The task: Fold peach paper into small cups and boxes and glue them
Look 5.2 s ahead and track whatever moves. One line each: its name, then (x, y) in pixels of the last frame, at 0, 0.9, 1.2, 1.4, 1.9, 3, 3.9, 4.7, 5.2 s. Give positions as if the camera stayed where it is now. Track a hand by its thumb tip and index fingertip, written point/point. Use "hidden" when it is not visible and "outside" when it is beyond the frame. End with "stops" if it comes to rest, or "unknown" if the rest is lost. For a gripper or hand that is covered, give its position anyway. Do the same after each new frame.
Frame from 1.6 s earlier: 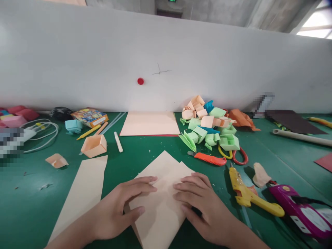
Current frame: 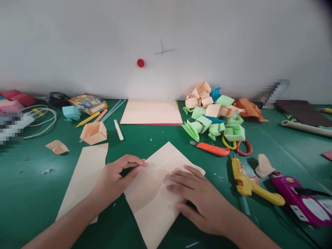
peach paper sheet: (160, 191) (159, 191) (159, 190) (159, 191) (160, 192) (160, 192) (167, 190) (176, 191) (176, 190)
left hand: (141, 166)/(141, 166) (135, 167)/(135, 163) (132, 164)/(131, 163) (132, 166)/(132, 164) (130, 169)/(133, 169) (129, 169)/(126, 165) (128, 177)/(142, 172) (138, 186)/(152, 180) (140, 184)/(152, 181)
right hand: (177, 205)/(166, 191) (177, 205)/(167, 192) (177, 205)/(166, 191) (177, 206)/(166, 192) (177, 206)/(166, 191) (178, 208)/(166, 191) (183, 199)/(173, 186) (185, 193)/(174, 178) (181, 189)/(172, 171)

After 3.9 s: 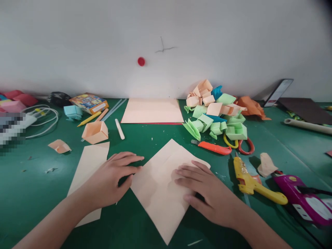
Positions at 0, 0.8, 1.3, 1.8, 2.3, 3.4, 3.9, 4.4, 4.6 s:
peach paper sheet: (168, 188) (177, 189) stops
left hand: (130, 176)/(143, 171) (139, 185)/(153, 179) (141, 183)/(153, 179) (140, 183)/(153, 179) (140, 182)/(153, 178) (142, 183)/(152, 179) (142, 183)/(151, 182) (142, 186)/(150, 184) (146, 191)/(151, 185)
right hand: (185, 198)/(174, 185) (186, 192)/(176, 177) (183, 188)/(174, 170) (182, 186)/(174, 169) (182, 185)/(174, 168) (182, 186)/(173, 172) stops

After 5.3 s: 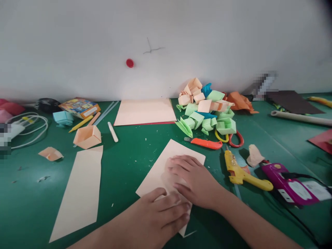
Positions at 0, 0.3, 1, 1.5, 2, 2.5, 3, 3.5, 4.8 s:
left hand: (176, 239)/(191, 216) (177, 233)/(191, 219) (176, 244)/(195, 238) outside/(192, 236) outside/(194, 238) outside/(197, 241) (157, 248)/(197, 241) stops
right hand: (175, 185)/(167, 172) (175, 184)/(167, 171) (175, 185)/(168, 173) (176, 186)/(168, 173) (187, 200)/(169, 180) (187, 202)/(172, 193) (196, 177)/(191, 180) (203, 162)/(198, 159) (206, 157)/(205, 160)

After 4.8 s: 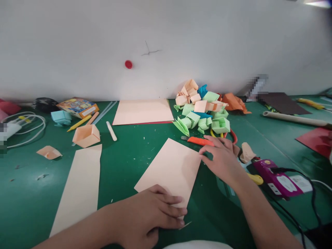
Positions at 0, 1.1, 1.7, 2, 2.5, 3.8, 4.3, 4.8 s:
peach paper sheet: (169, 176) (170, 177) (170, 177) (170, 178) (170, 177) (160, 153) stops
left hand: (156, 236)/(191, 230) (159, 235)/(191, 230) (163, 234)/(193, 232) (162, 235)/(189, 230) (168, 233)/(188, 228) (138, 183)/(149, 180) (138, 180)/(147, 180) (143, 178)/(154, 172)
right hand: (202, 155)/(201, 157) (208, 160)/(204, 162) (193, 205)/(188, 213) (206, 168)/(198, 168) (200, 176)/(195, 182) (154, 188)/(149, 173) (198, 170)/(190, 167) (181, 176)/(172, 168)

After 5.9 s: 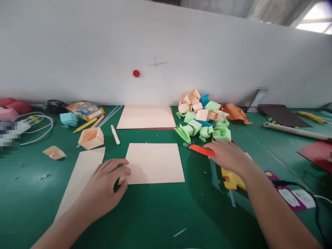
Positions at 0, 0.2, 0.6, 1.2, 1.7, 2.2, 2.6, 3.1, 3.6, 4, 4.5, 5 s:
peach paper sheet: (154, 164) (153, 164) (153, 165) (157, 173) (160, 190) (157, 182) (161, 182) (158, 195) (155, 196) stops
orange utility knife: (201, 150) (203, 149) (202, 151) (204, 140) (203, 134) (196, 140) (191, 150) (175, 168) (154, 178) stops
left hand: (125, 178)/(128, 173) (126, 178)/(130, 158) (128, 177)/(132, 161) (117, 184)/(132, 179) (126, 244)/(150, 201) (137, 220)/(154, 201) (135, 197)/(142, 174) (132, 199)/(144, 170) (136, 206)/(139, 163) (137, 207)/(140, 163) (137, 208)/(140, 163) (137, 208)/(142, 167)
right hand: (211, 155)/(204, 149) (215, 153)/(207, 147) (211, 155)/(204, 151) (208, 147)/(203, 139) (206, 145)/(203, 142) (201, 146)/(197, 143) (192, 153)/(194, 153) (174, 172)/(180, 171) (155, 182)/(160, 181) (154, 183)/(160, 182) (154, 184)/(159, 182) (153, 184)/(157, 181)

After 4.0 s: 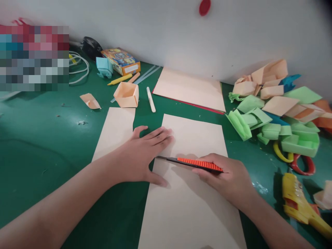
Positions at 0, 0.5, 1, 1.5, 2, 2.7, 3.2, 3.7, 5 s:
orange utility knife: (193, 163) (192, 163) (191, 163) (191, 163) (192, 162) (192, 160) (193, 160) (196, 160) (201, 160)
left hand: (171, 186)/(176, 138) (170, 186)/(176, 138) (170, 186)/(177, 143) (170, 186)/(178, 143) (169, 186)/(177, 143) (170, 172)/(177, 143) stops
right hand: (193, 167)/(196, 168) (193, 168)/(195, 166) (191, 167)/(192, 165) (193, 166)/(190, 163) (194, 165)/(192, 162) (194, 165)/(191, 159) (196, 164)/(193, 159) (198, 163)/(196, 159) (204, 165)/(202, 161)

